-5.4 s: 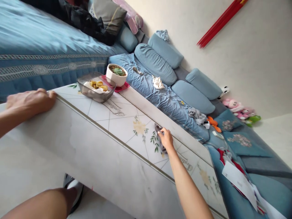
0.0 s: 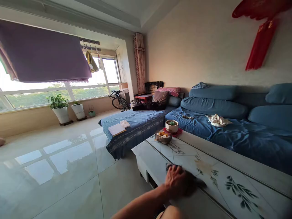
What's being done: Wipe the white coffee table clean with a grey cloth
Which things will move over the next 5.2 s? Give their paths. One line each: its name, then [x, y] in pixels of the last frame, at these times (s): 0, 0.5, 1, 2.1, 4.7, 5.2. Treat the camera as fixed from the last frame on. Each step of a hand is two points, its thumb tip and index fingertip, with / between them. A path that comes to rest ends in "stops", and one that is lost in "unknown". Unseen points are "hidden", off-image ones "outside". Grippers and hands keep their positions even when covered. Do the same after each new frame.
grey cloth: [187, 181] [143, 147] [152, 154] outside hidden hidden
left hand: [186, 180]/[184, 174] [147, 153]/[147, 145] [159, 160]/[157, 152] outside unknown

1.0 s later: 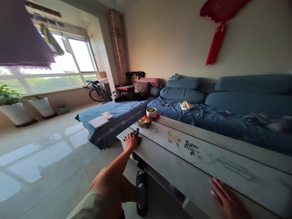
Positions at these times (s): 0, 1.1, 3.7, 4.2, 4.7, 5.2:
grey cloth: [135, 136] [193, 175] outside outside outside outside
left hand: [142, 140]/[139, 134] [196, 183]/[194, 173] outside outside outside outside
right hand: [213, 194]/[208, 183] outside unknown

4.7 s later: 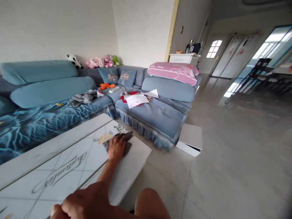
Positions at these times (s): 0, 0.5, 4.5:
grey cloth: [120, 144] [124, 190] hidden
left hand: [124, 143]/[126, 137] [120, 196]/[129, 185] unknown

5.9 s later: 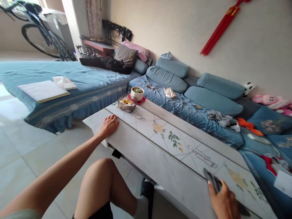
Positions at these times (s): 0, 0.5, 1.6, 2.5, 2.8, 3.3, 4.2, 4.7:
grey cloth: [216, 185] [151, 171] [149, 161] [169, 132] [182, 177] [206, 140] [192, 129] [185, 123]
right hand: [210, 180]/[215, 181] [146, 177]/[145, 174] [143, 166]/[142, 165] [165, 128]/[165, 132] [179, 183]/[172, 173] [198, 131]/[202, 134] unknown

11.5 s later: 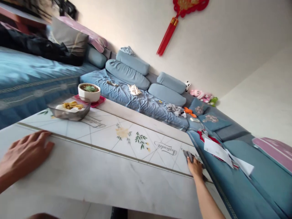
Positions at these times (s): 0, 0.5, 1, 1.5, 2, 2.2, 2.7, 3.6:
grey cloth: [193, 161] [125, 164] [182, 170] [125, 185] [145, 177] [80, 183] [198, 192] [177, 147]
right hand: [188, 154]/[190, 155] [121, 169]/[125, 155] [176, 160]/[177, 160] [119, 194]/[124, 176] [136, 177]/[141, 167] [68, 200]/[80, 174] [188, 180]/[188, 179] [174, 140]/[173, 143]

